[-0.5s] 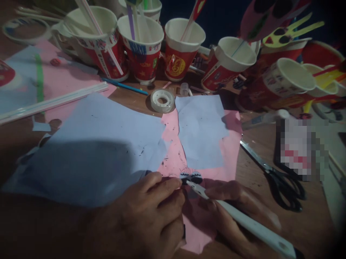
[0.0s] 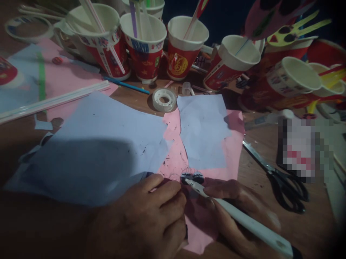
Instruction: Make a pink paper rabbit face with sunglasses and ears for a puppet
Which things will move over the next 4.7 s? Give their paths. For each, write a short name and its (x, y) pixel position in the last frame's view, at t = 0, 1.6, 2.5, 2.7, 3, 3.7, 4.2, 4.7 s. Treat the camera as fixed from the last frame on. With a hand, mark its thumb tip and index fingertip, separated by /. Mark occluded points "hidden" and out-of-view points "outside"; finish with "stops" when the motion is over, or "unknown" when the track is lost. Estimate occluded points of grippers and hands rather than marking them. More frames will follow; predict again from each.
white marker pen: (242, 218) (249, 218) (252, 218) (253, 218) (253, 217) (276, 197) (277, 189) (287, 192)
black marker cap: (185, 233) hidden (186, 232) (185, 232) (185, 232) (184, 231) (188, 227) (184, 212)
left hand: (190, 239)/(180, 220) (190, 238)/(179, 223) (189, 239)/(176, 224) (189, 236)/(177, 221) (190, 238)/(177, 223) (188, 228)/(182, 218) (193, 228)/(194, 221) (187, 220)/(189, 212)
right hand: (215, 202)/(210, 195) (216, 196)/(215, 194) (218, 197)/(218, 196) (219, 195)/(219, 195) (220, 195)/(219, 196) (246, 182)/(243, 174) (247, 173)/(248, 166) (252, 176)/(256, 166)

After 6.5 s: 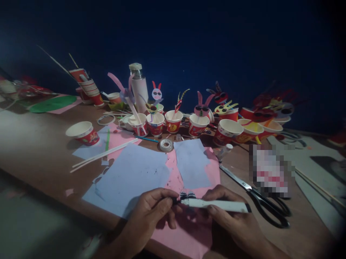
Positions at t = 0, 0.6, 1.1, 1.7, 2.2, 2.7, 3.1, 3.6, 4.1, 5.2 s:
white marker pen: (214, 204) (214, 210) (219, 207) (224, 203) (229, 178) (214, 187) (204, 185) (204, 188) (204, 191) (220, 188)
black marker cap: (176, 201) (181, 205) (184, 213) (188, 198) (216, 154) (203, 162) (197, 161) (198, 163) (198, 165) (208, 160)
round pink paper face with sunglasses: (188, 199) (188, 199) (188, 199) (188, 199) (188, 199) (188, 199) (190, 198) (191, 198) (195, 203) hidden
left hand: (173, 197)/(177, 198) (179, 200)/(184, 203) (190, 209)/(195, 212) (185, 202)/(187, 194) (185, 210)/(183, 209) (181, 209)/(183, 194) (182, 199)/(184, 193) (181, 193)/(181, 193) (180, 195)/(187, 197) unknown
right hand: (206, 203)/(207, 204) (203, 210)/(201, 209) unknown

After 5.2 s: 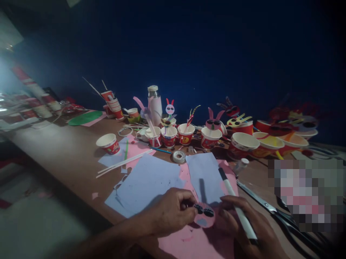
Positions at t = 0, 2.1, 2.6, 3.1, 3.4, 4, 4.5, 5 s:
white marker pen: (237, 205) hidden hidden (246, 208) (252, 202) (250, 206) (253, 216) (248, 215)
black marker cap: (222, 174) hidden hidden (223, 197) (224, 179) (223, 182) (225, 191) (220, 190)
small light blue paper sheet: (207, 178) (207, 178) (207, 178) (207, 178) (207, 178) (207, 178) (207, 178) (219, 181)
large light blue paper sheets: (146, 183) (130, 193) (139, 187) (148, 184) stops

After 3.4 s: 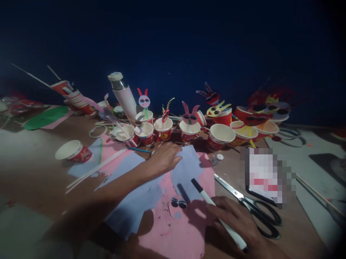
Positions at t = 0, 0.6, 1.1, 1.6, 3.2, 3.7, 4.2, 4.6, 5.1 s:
white marker pen: (218, 214) (216, 215) (217, 224) (214, 225) (202, 194) stops
black marker cap: (197, 185) (195, 187) (197, 196) (192, 195) (193, 178) stops
round pink paper face with sunglasses: (178, 209) (178, 209) (178, 209) (178, 209) (178, 209) (180, 222) (180, 223) (185, 223) (183, 229)
small light blue paper sheet: (185, 173) (185, 173) (185, 173) (193, 181) (132, 191) stops
left hand: (181, 157)/(182, 152) (184, 161)/(189, 145) (190, 165)/(194, 157) (193, 157)/(195, 159) (109, 177)/(107, 175) (113, 180)/(112, 178) (109, 179)/(105, 177) unknown
right hand: (218, 223)/(207, 211) (214, 222)/(204, 207) (210, 235)/(201, 219) (209, 232)/(201, 223) (206, 210)/(199, 193) (183, 229)/(181, 211) (186, 227)/(186, 226) (186, 224)/(192, 220) (182, 224)/(193, 229)

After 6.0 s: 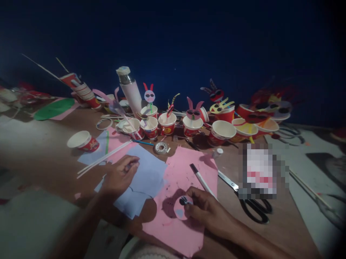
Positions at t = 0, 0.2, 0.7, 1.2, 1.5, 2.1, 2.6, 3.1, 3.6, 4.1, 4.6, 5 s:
round pink paper face with sunglasses: (183, 207) (184, 208) (184, 208) (181, 210) (185, 202) (184, 196) hidden hidden hidden hidden hidden (180, 202)
small light blue paper sheet: (142, 175) (142, 175) (142, 175) (142, 175) (142, 175) (142, 175) (142, 175) (137, 178) (135, 177) (139, 179) (139, 186) (155, 177)
large light blue paper sheets: (133, 183) (133, 183) (133, 183) (133, 183) (133, 183) (127, 186) (114, 188) stops
left hand: (137, 164)/(138, 161) (156, 176)/(158, 176) (147, 176)/(148, 179) (131, 192)/(133, 179) (141, 195)/(145, 181) (119, 180)/(123, 178) (150, 201)/(145, 178) (139, 194)/(143, 184) (132, 186)/(129, 193) (137, 196)/(139, 187) (126, 185)/(131, 187) (122, 182)/(127, 186)
right hand: (184, 205)/(189, 209) (185, 206)/(189, 209) (184, 206)/(189, 210) (182, 209)/(184, 214) (189, 203)/(182, 194) (194, 194)/(185, 184) (173, 186)/(171, 182) (167, 184)/(168, 191) (164, 183)/(159, 172) (161, 190)/(154, 175) (161, 187)/(161, 197) (173, 173)/(176, 175)

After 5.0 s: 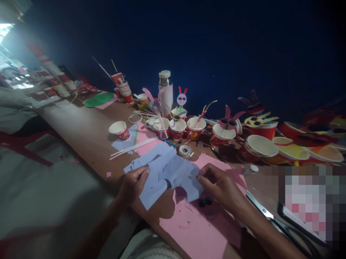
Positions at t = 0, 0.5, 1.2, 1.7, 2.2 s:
small light blue paper sheet: (181, 175) (194, 166) (178, 165) (182, 166) (177, 157)
right hand: (199, 176)/(201, 179) (223, 170)/(225, 167) (191, 182)/(193, 189) (195, 179)/(197, 189) (212, 178)/(209, 183)

